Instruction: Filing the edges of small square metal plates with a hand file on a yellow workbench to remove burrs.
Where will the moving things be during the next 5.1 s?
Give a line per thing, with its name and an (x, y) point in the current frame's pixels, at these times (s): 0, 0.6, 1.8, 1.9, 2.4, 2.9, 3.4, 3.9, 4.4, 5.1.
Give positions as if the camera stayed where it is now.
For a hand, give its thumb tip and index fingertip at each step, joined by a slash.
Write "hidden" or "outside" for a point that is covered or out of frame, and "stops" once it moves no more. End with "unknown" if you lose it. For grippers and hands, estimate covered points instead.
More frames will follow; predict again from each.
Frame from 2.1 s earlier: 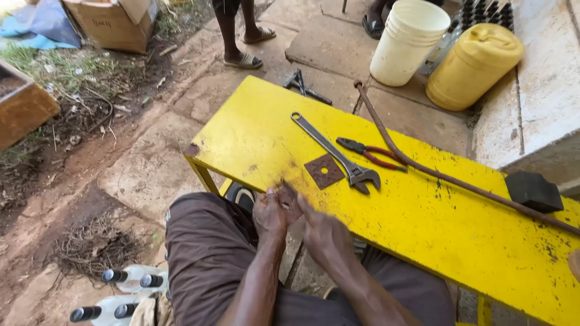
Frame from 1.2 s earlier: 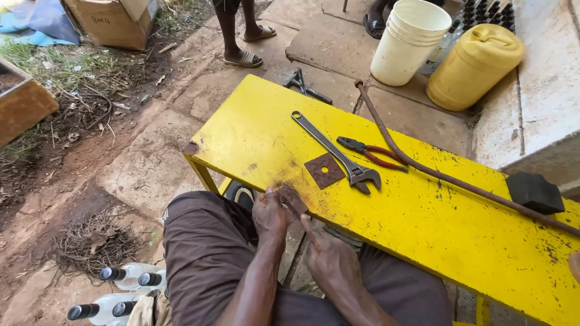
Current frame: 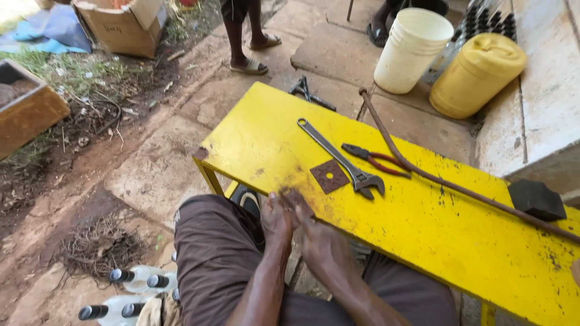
thin flat metal file blade: (290, 201) (332, 202) (300, 208) (301, 204) (308, 168) (304, 164) (300, 193) (300, 197) (298, 208) (295, 213)
left hand: (270, 193)/(286, 204) (286, 203)/(283, 198) (262, 193)/(276, 197) (262, 192)/(273, 192) (269, 194)/(277, 201) (276, 187)/(281, 191) (269, 192)/(280, 199) (269, 192)/(277, 201) stops
right hand: (313, 233)/(300, 205) (343, 221)/(339, 199) (309, 225)/(305, 204) (312, 223)/(308, 202) (329, 196)/(318, 167) (319, 186)/(311, 166) (318, 220)/(312, 197) (314, 225)/(310, 201) (311, 239)/(307, 213) (312, 240)/(305, 215)

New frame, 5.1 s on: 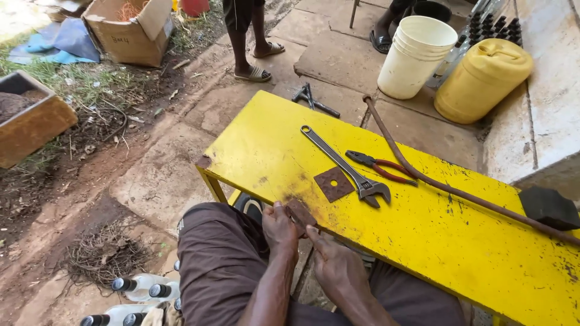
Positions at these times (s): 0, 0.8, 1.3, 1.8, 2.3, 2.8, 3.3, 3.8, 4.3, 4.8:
thin flat metal file blade: (300, 223) (301, 201) (301, 216) (300, 213) (303, 203) (300, 217) (297, 208) (302, 212) (299, 204) (303, 215)
right hand: (317, 250)/(310, 224) (315, 226)/(312, 205) (319, 243)/(311, 220) (318, 245)/(310, 218) (320, 231)/(313, 207) (315, 245)/(309, 223) (316, 241)/(308, 215) (323, 243)/(312, 217) (317, 231)/(310, 209) (321, 248)/(314, 220)

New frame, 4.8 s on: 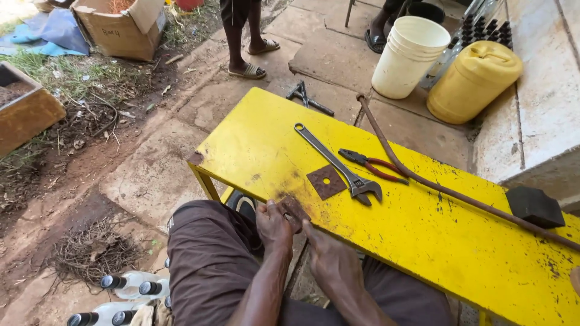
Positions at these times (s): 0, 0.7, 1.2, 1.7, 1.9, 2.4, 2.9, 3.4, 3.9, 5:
right hand: (313, 245)/(306, 218) (314, 235)/(310, 211) (313, 251)/(307, 223) (311, 235)/(312, 208) (312, 233)/(309, 208) (313, 235)/(303, 209) (316, 242)/(308, 214) (311, 234)/(303, 208) (314, 232)/(308, 204) (311, 236)/(304, 209)

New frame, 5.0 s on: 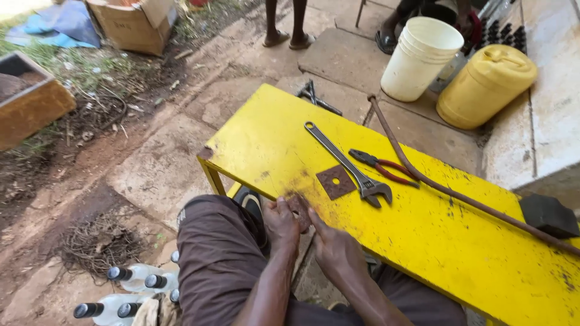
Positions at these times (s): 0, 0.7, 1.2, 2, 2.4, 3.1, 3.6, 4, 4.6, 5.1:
thin flat metal file blade: (304, 204) (303, 219) (299, 197) (304, 219) (302, 207) (301, 205) (301, 215) (307, 213) (365, 219) (347, 219)
left hand: (277, 197)/(281, 209) (276, 198)/(282, 210) (275, 198)/(281, 210) (275, 199)/(281, 212) (274, 200)/(282, 211) (275, 202)/(281, 215) (273, 200)/(281, 213) (274, 200)/(282, 213) (277, 203)/(283, 201) (296, 214)/(287, 205)
right hand: (318, 235)/(313, 207) (316, 251)/(309, 219) (311, 221)/(306, 199) (320, 254)/(311, 219) (315, 234)/(308, 211) (312, 233)/(308, 207) (313, 246)/(306, 218) (317, 242)/(310, 214) (373, 238)/(364, 212) (358, 239)/(347, 216)

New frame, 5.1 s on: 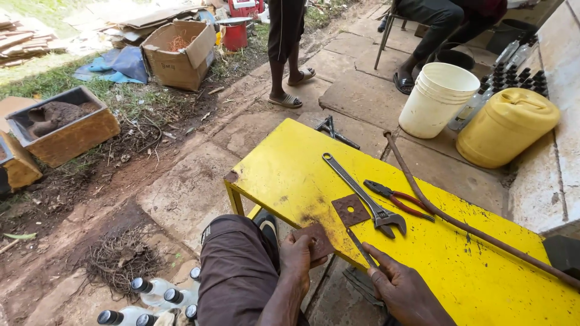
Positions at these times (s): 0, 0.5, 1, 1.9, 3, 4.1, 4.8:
thick brown square plate with a center hole: (314, 242) (313, 241) (318, 245) (309, 239) (312, 237) (303, 237) (311, 234)
thin flat metal file blade: (361, 247) (348, 239) (350, 235) (311, 234) (319, 244) (388, 243) (434, 268)
left hand: (310, 240)/(303, 231) (309, 229)/(306, 220) (308, 227)/(315, 229) (284, 222)/(281, 224) (288, 223)/(295, 224) (287, 215)/(292, 217) (285, 215)/(307, 214)
right hand: (370, 267)/(360, 244) (353, 255)/(346, 233) (359, 248)/(351, 230) (326, 262)/(319, 239) (330, 273)/(325, 246) (389, 249)/(385, 242) (435, 267)/(446, 252)

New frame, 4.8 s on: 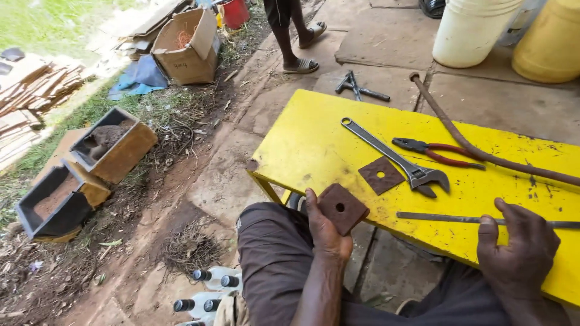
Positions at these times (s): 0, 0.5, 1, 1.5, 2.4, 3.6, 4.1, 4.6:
thin flat metal file blade: (488, 220) (472, 219) (482, 221) (480, 224) (487, 231) (349, 209) (342, 201) (342, 210)
left hand: (309, 194)/(334, 188) (306, 190)/(335, 184) (315, 194)/(347, 187) (309, 197)/(350, 184) (298, 200)/(334, 181) (310, 203)/(322, 206) (315, 200)/(335, 208) (318, 200)/(332, 218)
right hand: (488, 219)/(500, 201) (471, 219)/(478, 201) (460, 227)/(465, 214) (441, 225)/(441, 215) (445, 256)/(444, 229) (361, 229)/(357, 210) (354, 219)/(350, 203) (357, 233)/(350, 213)

